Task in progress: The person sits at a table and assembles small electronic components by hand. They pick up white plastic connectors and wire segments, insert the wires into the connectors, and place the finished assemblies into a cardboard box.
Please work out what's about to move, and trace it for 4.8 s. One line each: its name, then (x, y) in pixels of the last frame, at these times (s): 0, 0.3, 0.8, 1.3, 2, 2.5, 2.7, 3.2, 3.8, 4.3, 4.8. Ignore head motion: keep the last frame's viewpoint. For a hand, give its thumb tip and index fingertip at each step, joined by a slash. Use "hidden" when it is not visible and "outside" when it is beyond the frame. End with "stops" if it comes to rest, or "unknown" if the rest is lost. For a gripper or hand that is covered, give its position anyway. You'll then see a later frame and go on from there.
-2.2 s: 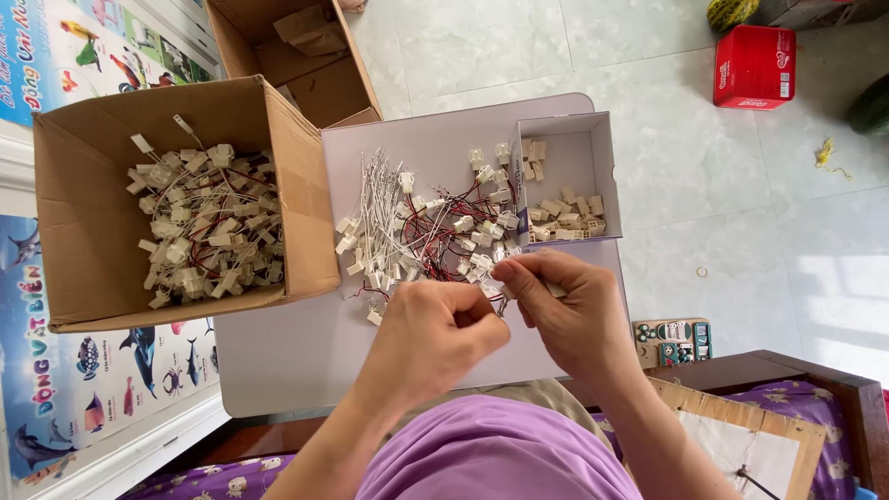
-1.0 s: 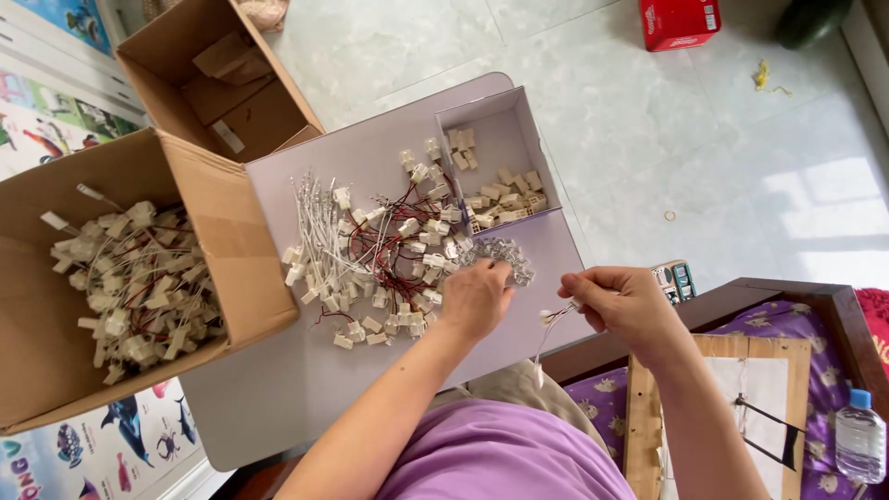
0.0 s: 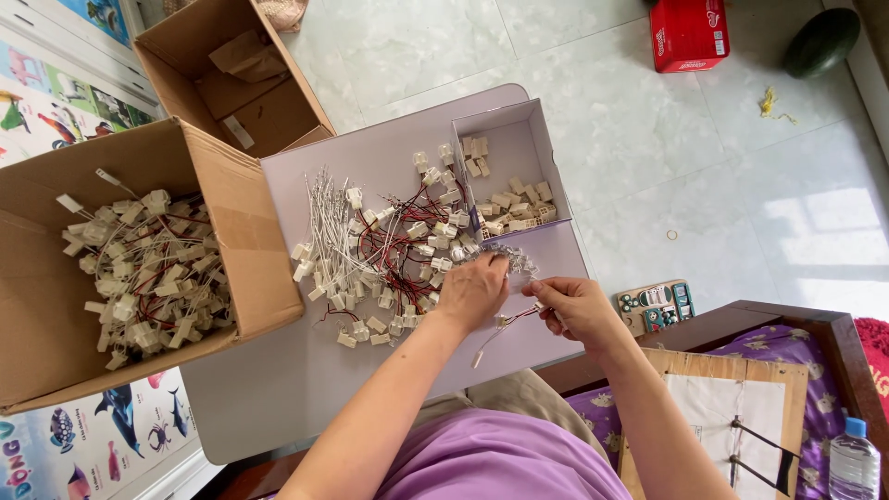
wire harness with white plugs: (504, 321) (488, 316) (486, 300) (473, 288) (471, 296) (76, 327) stops
red-black wire with white plug: hidden hidden hidden hidden hidden hidden (426, 202) (424, 264) (438, 296) (436, 346) (424, 343)
white connector housing: hidden hidden hidden hidden hidden hidden hidden hidden (477, 303) (490, 266) (478, 284)
handful of white connectors: hidden hidden hidden hidden (499, 324) (498, 292) (499, 292) (487, 306) hidden hidden (504, 313)
left hand: (504, 275)/(500, 268) (502, 279)/(500, 271) (492, 282)/(491, 271) (481, 294)/(473, 277) (460, 313)/(453, 296) (372, 233)/(369, 240) (451, 235)/(442, 225) (407, 264)/(408, 244) (426, 281)/(435, 277) (446, 303)/(463, 302) (436, 302)/(452, 314)
right hand: (534, 284)/(525, 295) (508, 277)/(504, 288) (508, 268)/(499, 276) (490, 262)/(495, 269) (471, 282)/(473, 293) (485, 247)/(474, 268) (486, 254)/(474, 268) (456, 281)/(462, 298) (451, 316)/(455, 328) (467, 272)/(461, 287) (482, 265)/(450, 269)

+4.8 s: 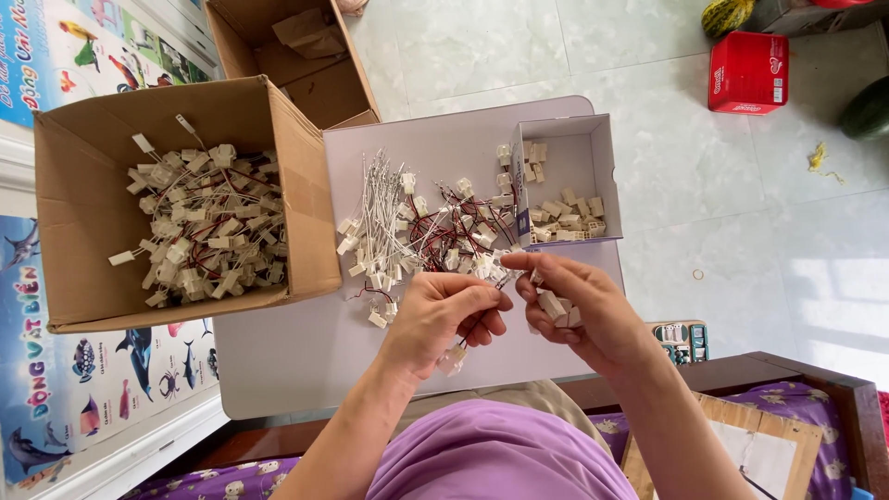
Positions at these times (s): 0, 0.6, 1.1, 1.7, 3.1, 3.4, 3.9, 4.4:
red-black wire with white plug: (474, 326) (480, 324) (482, 333) (515, 313) (556, 321) (553, 303) (515, 307) (515, 304)
white connector housing: (536, 278) (532, 280) (524, 292) (526, 307) (584, 318) (559, 302) (549, 294) (528, 298)
handful of white connectors: (558, 310) (565, 316) (563, 322) (560, 329) (608, 341) (587, 326) (574, 316) (553, 322)
left hand: (492, 289)/(504, 303) (502, 296)/(511, 313) (509, 305)/(507, 328) (518, 310)/(518, 332) (531, 279)/(527, 281) (555, 284)/(554, 275) (536, 305)/(536, 285) (516, 303)/(516, 285)
right hand: (545, 259)/(508, 259) (550, 270)/(531, 271) (529, 278)/(516, 290) (536, 282)/(537, 299) (595, 302)/(578, 311) (571, 286)/(555, 298) (563, 273)/(557, 287) (540, 281)/(539, 295)

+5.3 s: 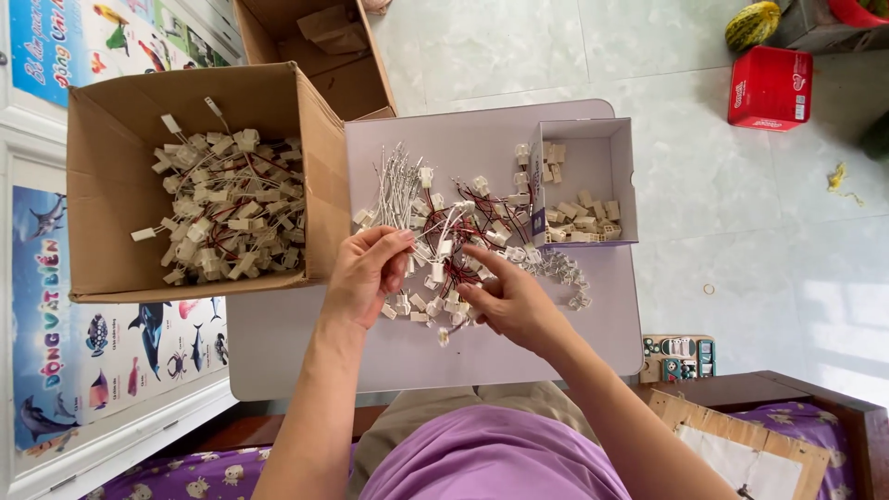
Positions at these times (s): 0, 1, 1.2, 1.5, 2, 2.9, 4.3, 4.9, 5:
red-black wire with white plug: (457, 324) (474, 340) (468, 336) (470, 366) (512, 319) (508, 315) (542, 287) (602, 331) (583, 326)
white connector housing: hidden (495, 309) (487, 318) (483, 348) (546, 283) (544, 290) hidden (627, 323) (607, 315)
white wire with flat plug: (442, 231) (451, 269) (459, 282) (451, 264) (485, 312) (512, 273) (488, 325) (582, 355) (559, 355)
left hand: (405, 233)/(405, 249) (407, 249)/(402, 245) (465, 268)/(470, 268) (435, 217)/(444, 216) (510, 276)/(522, 284) (510, 277)/(517, 288) (540, 279)/(537, 298) (550, 267)/(546, 271) (543, 268)/(542, 272)
right hand: (461, 289)/(463, 250) (479, 281)/(464, 290) (470, 288)/(461, 300) (463, 322)/(462, 333) (541, 248)/(522, 249) (542, 254)/(533, 275) (572, 278)/(552, 275) (640, 301)/(621, 316) (617, 294)/(600, 309)

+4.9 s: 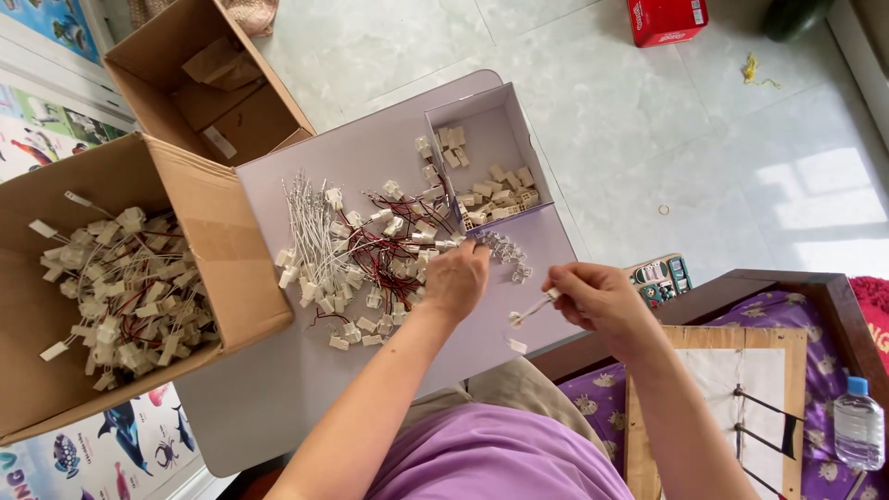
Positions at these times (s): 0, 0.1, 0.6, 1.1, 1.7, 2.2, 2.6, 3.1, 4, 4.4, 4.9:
red-black wire with white plug: (532, 310) (515, 310) (465, 296) (455, 284) (446, 287) (443, 283) (62, 286) hidden hidden hidden hidden
white connector housing: (553, 294) (534, 292) (485, 277) (477, 272) (466, 271) (448, 275) hidden hidden hidden hidden hidden
white wire with flat plug: (520, 340) (499, 346) (452, 332) (450, 288) (437, 297) (254, 296) (50, 294) hidden hidden hidden hidden
red-black wire with white plug: hidden hidden hidden hidden hidden hidden hidden (417, 273) (400, 293) (399, 291) (397, 306)
left hand: (479, 256)/(477, 260) (470, 259)/(471, 263) (469, 265)/(467, 251) (467, 283)/(463, 249) (458, 281)/(446, 255) (443, 288)/(438, 270) (69, 280)/(22, 272) (405, 265)/(407, 267) (398, 273)/(405, 268) (401, 295)/(415, 300) (398, 292)/(414, 304)
right hand: (558, 270)/(547, 289) (536, 268)/(528, 287) (482, 257)/(477, 274) (484, 251)/(481, 265) (477, 247)/(478, 262) (453, 254)/(458, 271) (474, 224)/(465, 242) (431, 276)/(428, 273) (404, 302)/(409, 324) (419, 258)/(411, 271) (425, 256)/(416, 268)

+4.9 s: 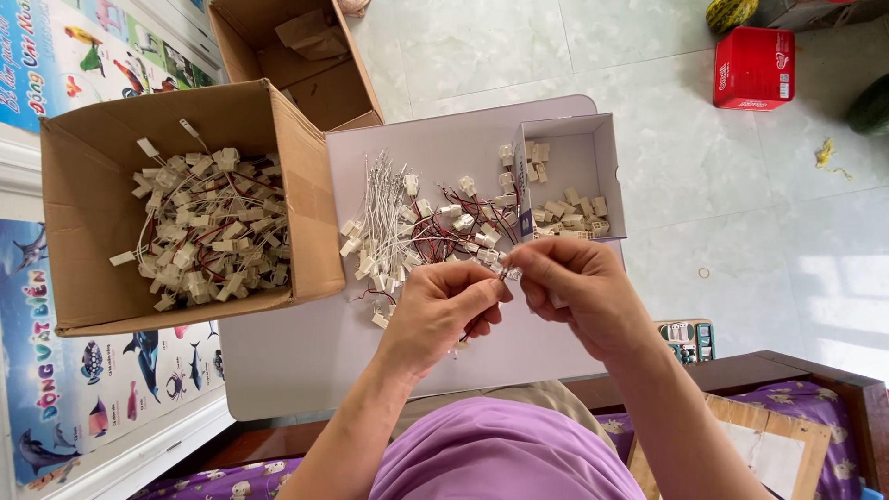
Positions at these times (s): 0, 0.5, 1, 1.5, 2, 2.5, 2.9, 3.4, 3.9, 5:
red-black wire with white plug: (489, 294) (488, 319) (485, 325) (504, 311) (506, 300) (508, 294) (544, 291) (568, 312) (542, 312) (523, 297)
white connector housing: hidden (532, 270) (530, 275) (538, 289) (522, 281) (519, 285) (568, 279) (601, 301) (564, 297) (551, 282)
handful of white connectors: hidden (561, 311) (571, 307) (578, 309) hidden hidden hidden (620, 316) hidden (577, 305)
left hand: (494, 282)/(505, 297) (497, 288)/(508, 298) (496, 307)/(504, 326) (498, 311)/(504, 331) (496, 299)/(505, 321) (504, 290)/(513, 310) (545, 277)/(542, 290) (522, 277)/(522, 275) (539, 275)/(534, 271) (529, 259)/(529, 247)
right hand: (529, 253)/(513, 264) (531, 278)/(513, 257) (550, 271)/(538, 262) (560, 280)/(536, 279) (541, 273)/(514, 274) (541, 281)/(516, 278) (587, 278)/(567, 272) (613, 290)/(601, 292) (567, 279)/(553, 281) (561, 263)/(552, 272)

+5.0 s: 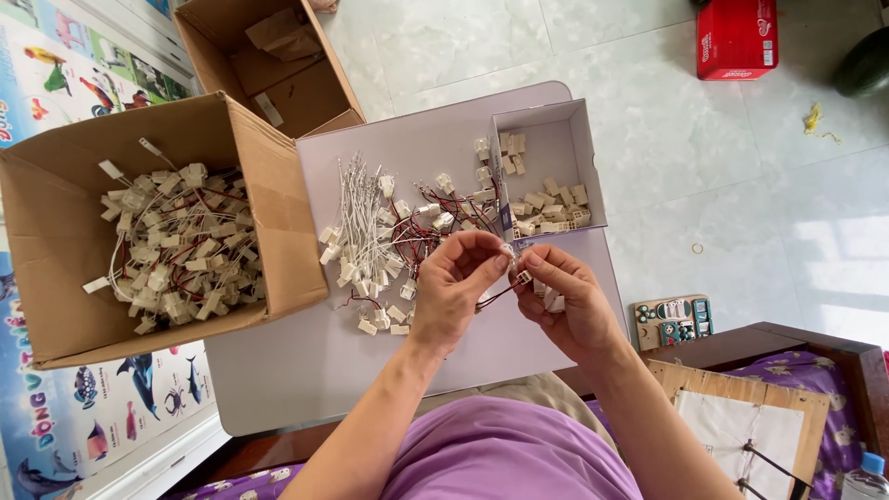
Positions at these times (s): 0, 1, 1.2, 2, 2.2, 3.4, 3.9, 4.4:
red-black wire with white plug: (497, 294) (503, 292) (502, 301) (491, 286) (495, 287) (481, 327) (399, 352) (484, 358)
white connector housing: (524, 278) (512, 287) (510, 289) (499, 281) (502, 277) (497, 298) (411, 325) (470, 330)
white wire with flat plug: hidden hidden hidden hidden hidden (359, 263) (383, 288) (418, 299)
handful of white connectors: (551, 299) (534, 305) (541, 305) hidden hidden hidden hidden hidden
left hand: (500, 257)/(499, 244) (498, 281)/(498, 266) (497, 287)/(498, 267) (488, 296)/(480, 291) (494, 290)/(492, 272) (372, 289)/(358, 278) (375, 286)/(378, 282) (352, 278)/(369, 280)
right hand: (533, 257)/(524, 267) (515, 273)/(501, 279) (518, 272)/(501, 275) (518, 269)/(518, 272) (515, 263)/(518, 273) (494, 265)/(487, 292) (393, 299)/(389, 314) (433, 320)/(430, 337)

